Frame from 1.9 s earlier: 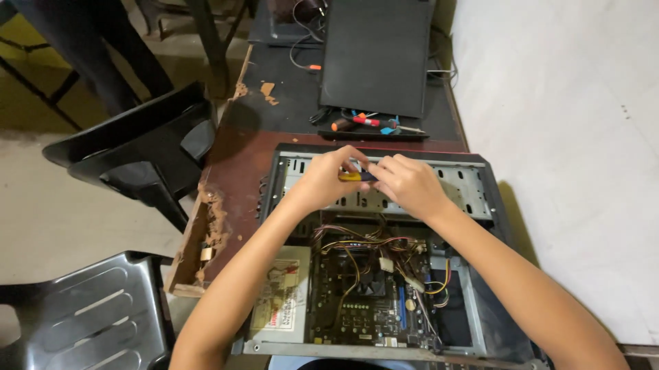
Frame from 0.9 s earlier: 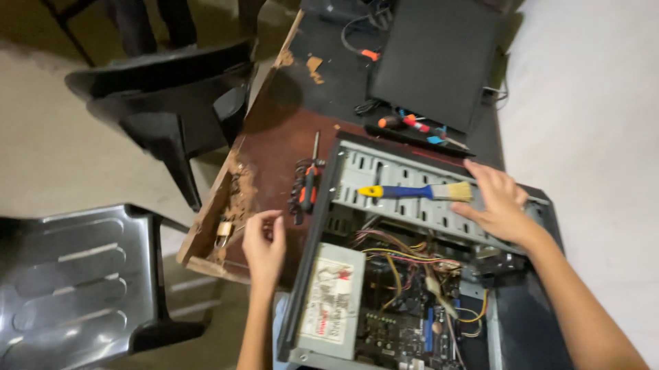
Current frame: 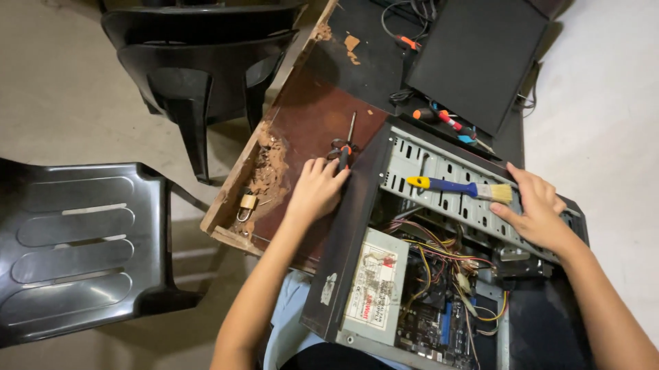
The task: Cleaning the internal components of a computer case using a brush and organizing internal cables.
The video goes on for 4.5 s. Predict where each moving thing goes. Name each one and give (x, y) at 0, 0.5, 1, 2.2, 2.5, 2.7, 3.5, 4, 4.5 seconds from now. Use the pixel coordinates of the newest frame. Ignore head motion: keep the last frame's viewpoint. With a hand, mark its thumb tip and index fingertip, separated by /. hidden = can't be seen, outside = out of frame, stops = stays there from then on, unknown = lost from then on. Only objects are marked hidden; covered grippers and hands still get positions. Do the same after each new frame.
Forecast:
black and orange screwdriver: (345, 153) (331, 174) (322, 177) (574, 200) (631, 187) outside outside outside outside
left hand: (334, 185)/(344, 170) (329, 185)/(320, 166) (312, 185)/(302, 160) (589, 222)/(579, 166) (658, 197)/outside (630, 244)/(648, 182) (548, 267)/(560, 228) stops
right hand: (494, 206)/(508, 168) (495, 207)/(509, 169) (494, 205)/(509, 167) (630, 211)/(627, 169) (630, 212)/(614, 198) outside outside outside/(641, 206) (641, 224)/outside

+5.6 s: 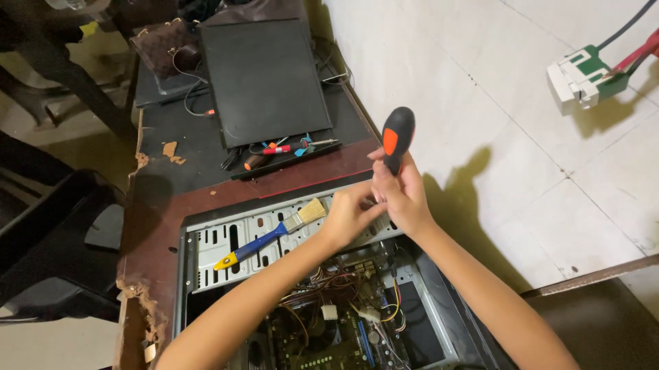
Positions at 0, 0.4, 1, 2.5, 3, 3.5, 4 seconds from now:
black and orange screwdriver: (395, 146) (387, 139) (408, 150) (408, 158) (405, 147) (399, 144) (449, 128)
left hand: (391, 207)/(382, 204) (390, 203)/(395, 199) (396, 208)/(389, 203) (397, 209)/(391, 205) (395, 206)/(391, 207) (392, 203)/(392, 200) (375, 177)/(370, 170)
right hand: (381, 165)/(371, 155) (375, 165)/(385, 140) (371, 179)/(394, 153) (375, 168)/(381, 153) (382, 165)/(386, 149) (383, 164)/(388, 145) (418, 145)/(426, 126)

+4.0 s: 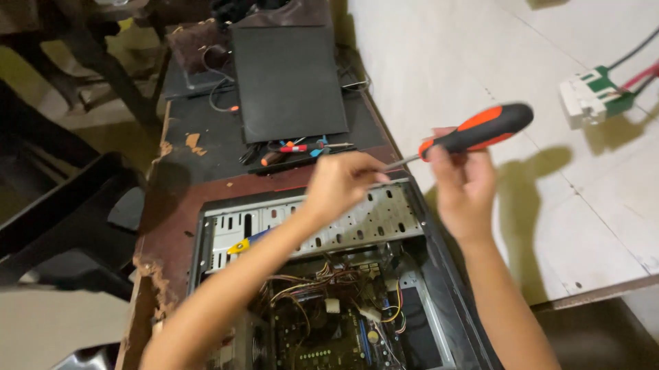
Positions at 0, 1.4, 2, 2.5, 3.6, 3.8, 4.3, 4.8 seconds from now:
black and orange screwdriver: (463, 137) (296, 202) stops
left hand: (388, 178)/(384, 171) (357, 213)/(362, 219) (390, 228)/(384, 231) (389, 227)/(379, 233) (384, 217)/(375, 231) (386, 216)/(379, 232) (389, 216)/(378, 227) (389, 217)/(396, 216)
right hand: (432, 150)/(441, 133) (383, 256)/(417, 257) (386, 252)/(411, 264) (386, 253)/(409, 264) (386, 255)/(411, 260) (387, 255)/(410, 260) (384, 255)/(412, 262) (381, 254)/(413, 261)

